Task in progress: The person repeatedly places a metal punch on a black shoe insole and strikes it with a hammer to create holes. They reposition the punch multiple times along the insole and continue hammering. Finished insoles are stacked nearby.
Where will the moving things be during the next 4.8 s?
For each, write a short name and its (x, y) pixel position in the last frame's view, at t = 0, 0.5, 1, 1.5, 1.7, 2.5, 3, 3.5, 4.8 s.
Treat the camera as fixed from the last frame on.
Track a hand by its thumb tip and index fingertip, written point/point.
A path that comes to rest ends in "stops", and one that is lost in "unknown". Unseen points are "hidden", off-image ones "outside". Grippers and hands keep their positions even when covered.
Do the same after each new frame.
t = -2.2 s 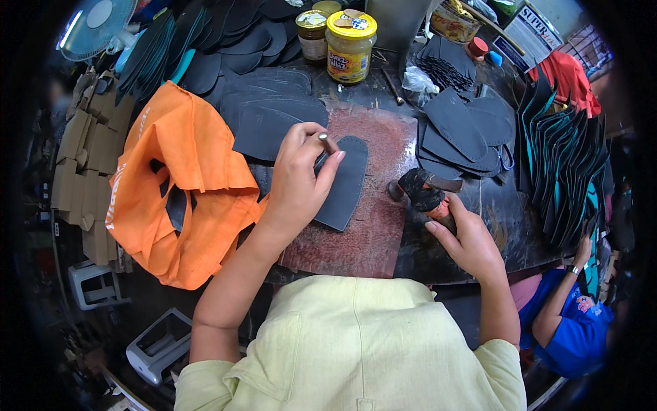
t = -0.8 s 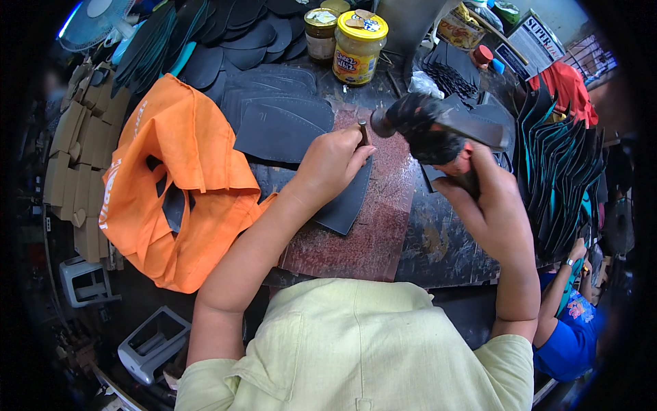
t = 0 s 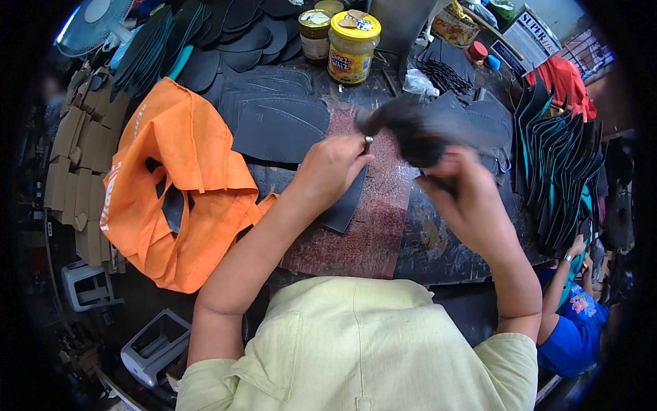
hammer with black taped head: (423, 136) (406, 149) (405, 152) (402, 157) (468, 137) (407, 170) (429, 161) (432, 166) (326, 163)
metal hole punch: (368, 144) hidden hidden hidden (357, 155) (355, 163) (354, 168) (351, 174) (252, 141)
left hand: (370, 156)/(361, 149) (369, 162)/(361, 153) (367, 167)/(362, 158) (368, 172)/(358, 166) (362, 172)/(358, 166) (363, 182)/(355, 174) (362, 186)/(354, 179) (359, 192)/(351, 185) (263, 150)/(256, 148)
right hand: (424, 188)/(440, 154) (426, 195)/(439, 159) (424, 201)/(435, 165) (424, 206)/(434, 166) (442, 206)/(465, 158) (434, 215)/(439, 177) (441, 219)/(456, 175) (439, 224)/(449, 181) (360, 179)/(351, 150)

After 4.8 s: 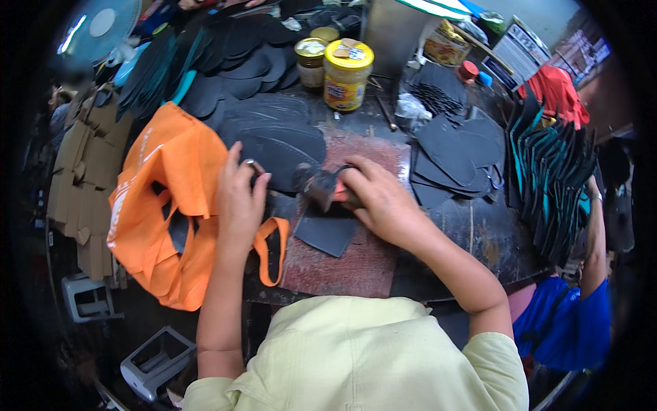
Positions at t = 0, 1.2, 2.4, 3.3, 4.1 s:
hammer with black taped head: (323, 188) (401, 203) (454, 149) (397, 172) (459, 164)
metal hole punch: (254, 167) (355, 159) (357, 161) hidden (362, 178)
black insole piece: (328, 224) (462, 156) stops
black insole piece: (275, 162) (347, 204) stops
left hand: (264, 176)/(257, 174) (359, 169)/(353, 167) (363, 176)/(352, 171) (364, 186)/(355, 179) (368, 191)/(359, 185)
right hand: (356, 203)/(346, 176) (412, 234)/(421, 209) (439, 219)/(453, 172) (424, 219)/(428, 182) (424, 222)/(445, 179)

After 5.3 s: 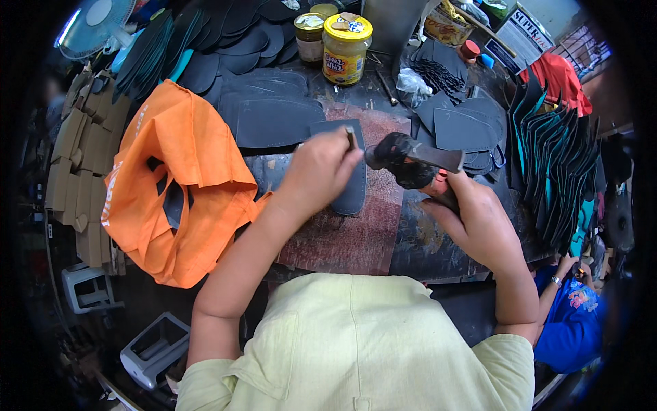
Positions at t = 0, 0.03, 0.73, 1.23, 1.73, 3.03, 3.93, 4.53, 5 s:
hammer with black taped head: (413, 162) (416, 163) (394, 181) (419, 167) (476, 124) (401, 145) (425, 141) (405, 157) (407, 162)
metal hole punch: (351, 138) (345, 131) (315, 104) (354, 132) (364, 142) hidden (371, 156) hidden hidden
black insole piece: (347, 177) (347, 175) (340, 146) (330, 139) stops
left hand: (355, 155)/(348, 145) (350, 146)/(343, 136) (324, 115)/(314, 112) (358, 145)/(352, 142) (369, 151)/(360, 144) (370, 161)/(361, 150) (376, 167)/(364, 160) (377, 173)/(366, 165) (375, 176)/(367, 168)
right hand: (426, 211)/(434, 172) (429, 210)/(436, 171) (408, 215)/(415, 186) (432, 203)/(436, 173) (434, 176)/(456, 122) (428, 192)/(436, 159) (423, 194)/(438, 154) (426, 204)/(433, 168) (430, 209)/(438, 169)

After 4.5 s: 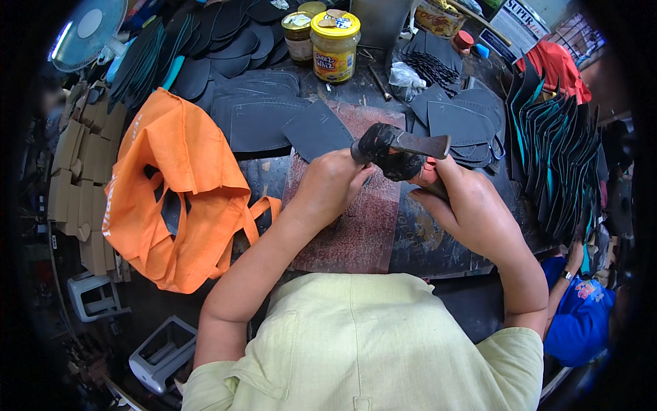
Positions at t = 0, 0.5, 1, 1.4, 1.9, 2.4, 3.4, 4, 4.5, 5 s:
hammer with black taped head: (399, 153) (401, 159) (400, 163) (504, 144) (536, 146) (453, 130) (405, 169) (404, 176) (405, 158) (465, 108)
metal hole punch: hidden hidden hidden (357, 164) (351, 163) (340, 159) (368, 152) (309, 144) (339, 118) (346, 124)
black insole piece: (323, 138) (325, 138) (325, 139) (326, 140) (326, 141) (325, 142) (313, 127) (332, 182) (332, 192) (334, 193)
left hand: (372, 170)/(361, 163) (371, 174)/(362, 166) (368, 179)/(360, 170) (364, 179)/(356, 171) (362, 179)/(352, 173) (354, 176)/(345, 172) (357, 163)/(357, 150) (319, 151)/(313, 153) (347, 131)/(341, 129) (354, 136)/(346, 133)
right hand: (423, 201)/(429, 163) (426, 206)/(434, 164) (423, 210)/(428, 172) (447, 202)/(475, 145) (463, 212)/(494, 142) (456, 197)/(462, 145) (429, 194)/(433, 163) (426, 199)/(430, 167) (416, 195)/(423, 168) (447, 174)/(462, 125)

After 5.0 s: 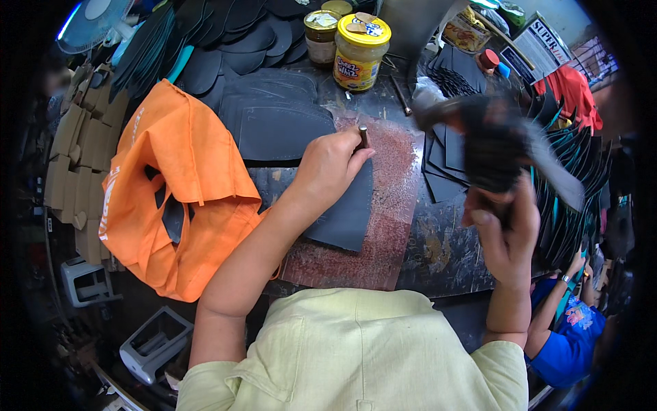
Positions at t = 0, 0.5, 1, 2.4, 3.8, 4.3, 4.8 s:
hammer with black taped head: (495, 144) (444, 137) (423, 144) (406, 162) (404, 181) (407, 187) (409, 197)
left hand: (371, 151)/(363, 146) (369, 153)/(357, 149) (369, 158)/(361, 150) (371, 173)/(360, 168) (371, 190)/(361, 181) (370, 195)/(360, 185) (368, 199)/(362, 189)
right hand: (469, 209)/(489, 159) (450, 200)/(460, 154) (437, 206)/(449, 158) (433, 216)/(441, 170) (434, 235)/(441, 193) (435, 242)/(440, 199) (440, 246)/(449, 200)

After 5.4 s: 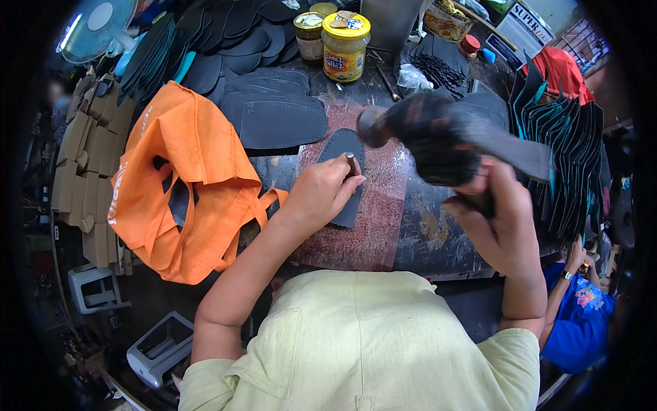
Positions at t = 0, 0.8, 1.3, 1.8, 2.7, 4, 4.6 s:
hammer with black taped head: (447, 142) (399, 165) (326, 150) (519, 104) (405, 174) (522, 103) (505, 111)
metal hole punch: (352, 164) (352, 176) (258, 132) (228, 121) (348, 124) (358, 132) (360, 136)
black insole piece: (344, 195) (340, 164) (328, 188) (468, 114) stops
black insole piece: (283, 123) (283, 123) (275, 124) (281, 122) (349, 177) stops
left hand: (361, 181)/(355, 175) (356, 188)/(354, 181) (270, 139)/(261, 138) (247, 114)/(243, 118) (358, 136)/(352, 134) (365, 144)/(354, 139) (366, 148)/(355, 141)
right hand: (443, 213)/(459, 160) (428, 209)/(428, 178) (357, 167)/(347, 136) (506, 129)/(523, 115) (421, 207)/(425, 176) (451, 179)/(472, 120) (450, 168)/(473, 112)

